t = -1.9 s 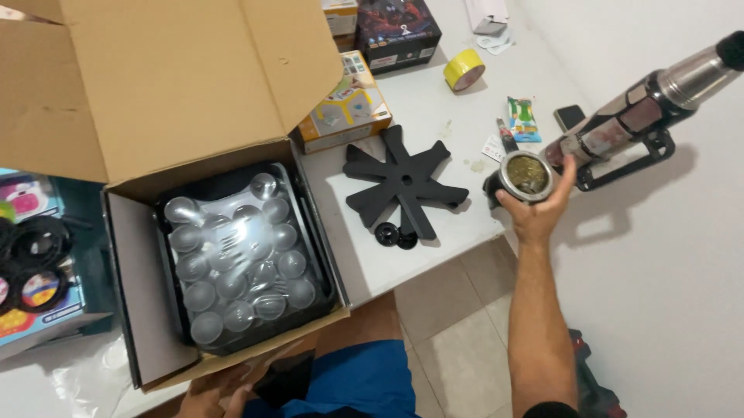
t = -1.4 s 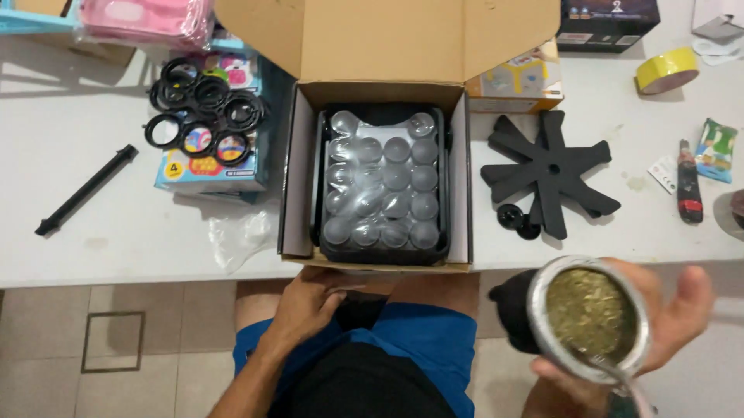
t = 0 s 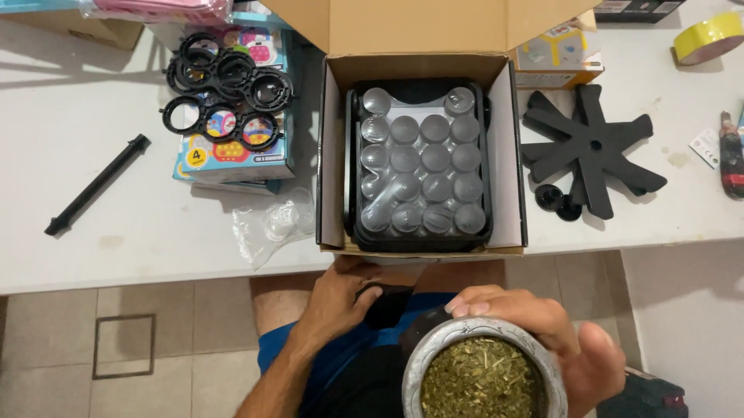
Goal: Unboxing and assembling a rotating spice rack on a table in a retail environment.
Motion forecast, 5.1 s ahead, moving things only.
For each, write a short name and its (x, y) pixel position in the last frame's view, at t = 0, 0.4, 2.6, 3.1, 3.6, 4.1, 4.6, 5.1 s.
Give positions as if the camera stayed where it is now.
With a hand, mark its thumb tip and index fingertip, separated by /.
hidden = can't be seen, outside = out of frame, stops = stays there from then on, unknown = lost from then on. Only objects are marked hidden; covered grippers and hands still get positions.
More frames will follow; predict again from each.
black mate cup with metal rim: (479, 372) (619, 332) hidden hidden (662, 213) stops
black three-ring jar holder: (230, 74) (230, 74) (260, 81) (242, 55) (378, 266) (378, 125) hidden hidden
black three-ring jar holder: (230, 74) (230, 74) (260, 81) (242, 55) (371, 272) (255, 268) (274, 279) (367, 179)
black three-ring jar holder: (230, 74) (230, 74) (260, 81) (242, 55) (364, 276) (249, 283) (266, 288) (264, 282)
left hand: (379, 290)/(380, 272) (378, 296)/(380, 278) (243, 115)/(251, 50) (213, 72)/(229, 33) (365, 316)/(370, 287) (250, 289)/(287, 299) (262, 299)/(291, 280) (272, 289)/(281, 266)
right hand: (594, 340)/(496, 312) (594, 382)/outside (478, 306)/(485, 260) (507, 329)/(507, 294) (405, 305)/(410, 254) (364, 127)/(372, 114) (308, 261)/(293, 219) (352, 184)/(352, 142)

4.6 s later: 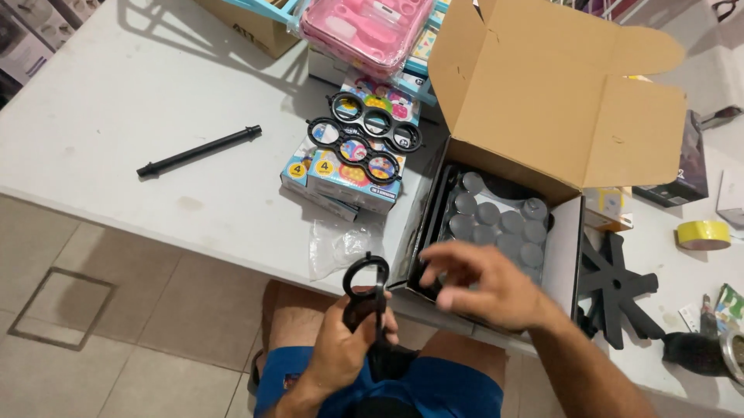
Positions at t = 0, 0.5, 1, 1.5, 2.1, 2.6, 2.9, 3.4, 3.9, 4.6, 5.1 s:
black three-ring jar holder: (372, 296) (479, 242) (447, 222) (438, 224) (432, 215) hidden hidden hidden hidden hidden hidden
black three-ring jar holder: (362, 302) (367, 297) (365, 306) (361, 304) (363, 303) (419, 306) (419, 313) (422, 316) (423, 317) (423, 314) (443, 304)
left hand: (381, 310)/(394, 303) (396, 305)/(396, 287) (389, 319)/(391, 301) (384, 315)/(386, 296) (386, 317)/(390, 301) (416, 301)/(433, 285) (416, 306)/(433, 292) (417, 313)/(431, 295) (415, 313)/(432, 295) (421, 311)/(432, 293) (426, 323)/(440, 280)
right hand: (441, 291)/(425, 252) (481, 242)/(487, 210) (436, 211)/(450, 183) (439, 197)/(443, 185) (417, 228)/(437, 197) (422, 245)/(431, 207) (415, 254)/(429, 210) (410, 234)/(427, 183) (418, 235)/(434, 193) (416, 253)/(427, 205) (461, 366)/(483, 299)

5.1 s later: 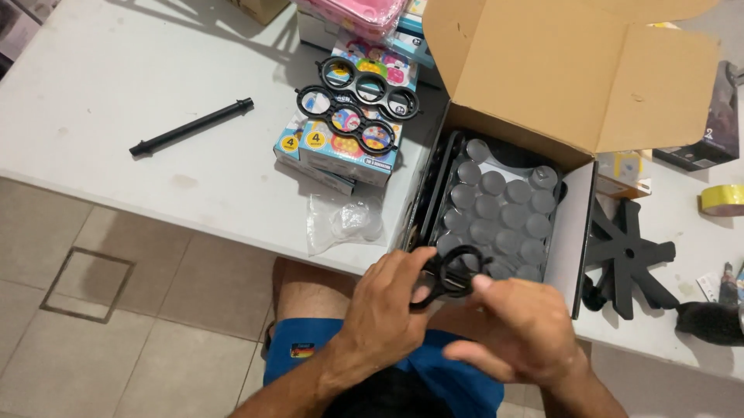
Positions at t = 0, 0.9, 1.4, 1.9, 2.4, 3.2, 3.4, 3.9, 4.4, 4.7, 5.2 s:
black three-ring jar holder: (369, 88) (369, 88) (373, 87) (372, 79) (450, 147) hidden hidden hidden hidden hidden hidden
black three-ring jar holder: (345, 120) (345, 120) (345, 120) (345, 120) (345, 120) (345, 120) (368, 109) (446, 160) (483, 175) hidden hidden
left hand: (420, 298)/(434, 254) (374, 289)/(366, 241) (365, 123)/(370, 80) (377, 109)/(374, 75) (461, 122)/(460, 115) (413, 94)/(415, 66) (350, 119)/(339, 91) (420, 140)/(420, 115) (446, 192)/(455, 142) (465, 143)/(468, 107) (378, 201)/(377, 173)
right hand: (454, 341)/(476, 274) (434, 226)/(424, 206) (452, 268)/(442, 240) (478, 269)/(467, 240) (484, 259)/(474, 227) (525, 310)/(514, 276) (536, 313)/(527, 280) (501, 285)/(496, 243) (487, 276)/(484, 234) (484, 280)/(480, 238) (555, 312)/(560, 278)

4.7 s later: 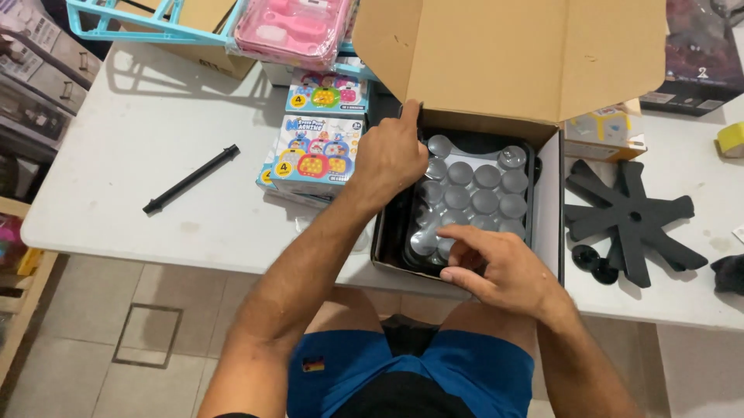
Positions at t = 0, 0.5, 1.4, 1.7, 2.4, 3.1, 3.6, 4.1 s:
clear plastic bag of white lids: (343, 236) (343, 236) (395, 240) (395, 249) (407, 248) (411, 241) (405, 247) (402, 246)
left hand: (414, 144)/(410, 110) (342, 215)/(338, 189) (384, 211)/(401, 220) (396, 216)/(392, 220) (399, 253)/(404, 233) (400, 248)/(397, 225) (397, 249)/(399, 227) (186, 193)/(172, 178)
right hand: (445, 271)/(435, 231) (525, 291)/(524, 256) (512, 299)/(515, 275) (535, 308)/(538, 285) (399, 297)/(408, 265) (401, 311)/(407, 259) (405, 305)/(407, 257) (602, 321)/(615, 304)

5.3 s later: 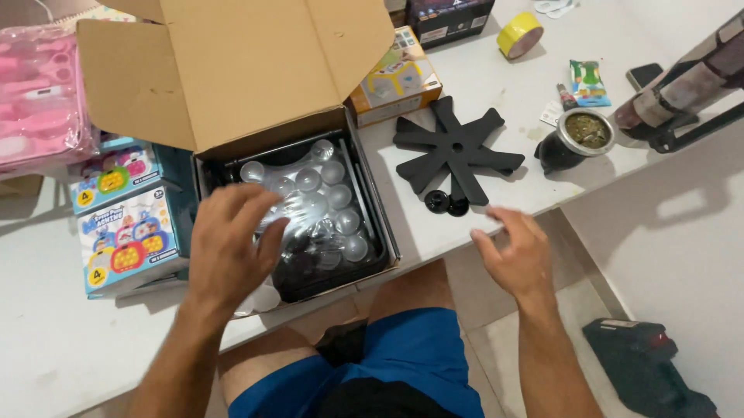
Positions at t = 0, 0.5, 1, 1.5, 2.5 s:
black star-shaped rack plates: (456, 147) (458, 141) (361, 187) (295, 196) (274, 197)
left hand: (286, 216)/(280, 197) (235, 352)/(227, 336) (240, 327)/(239, 308) (173, 387)/(177, 381) (207, 324)/(199, 308)
right hand: (474, 229)/(488, 213) (449, 162)/(481, 133) (381, 217)/(364, 145) (303, 236)/(295, 165) (307, 230)/(296, 179)

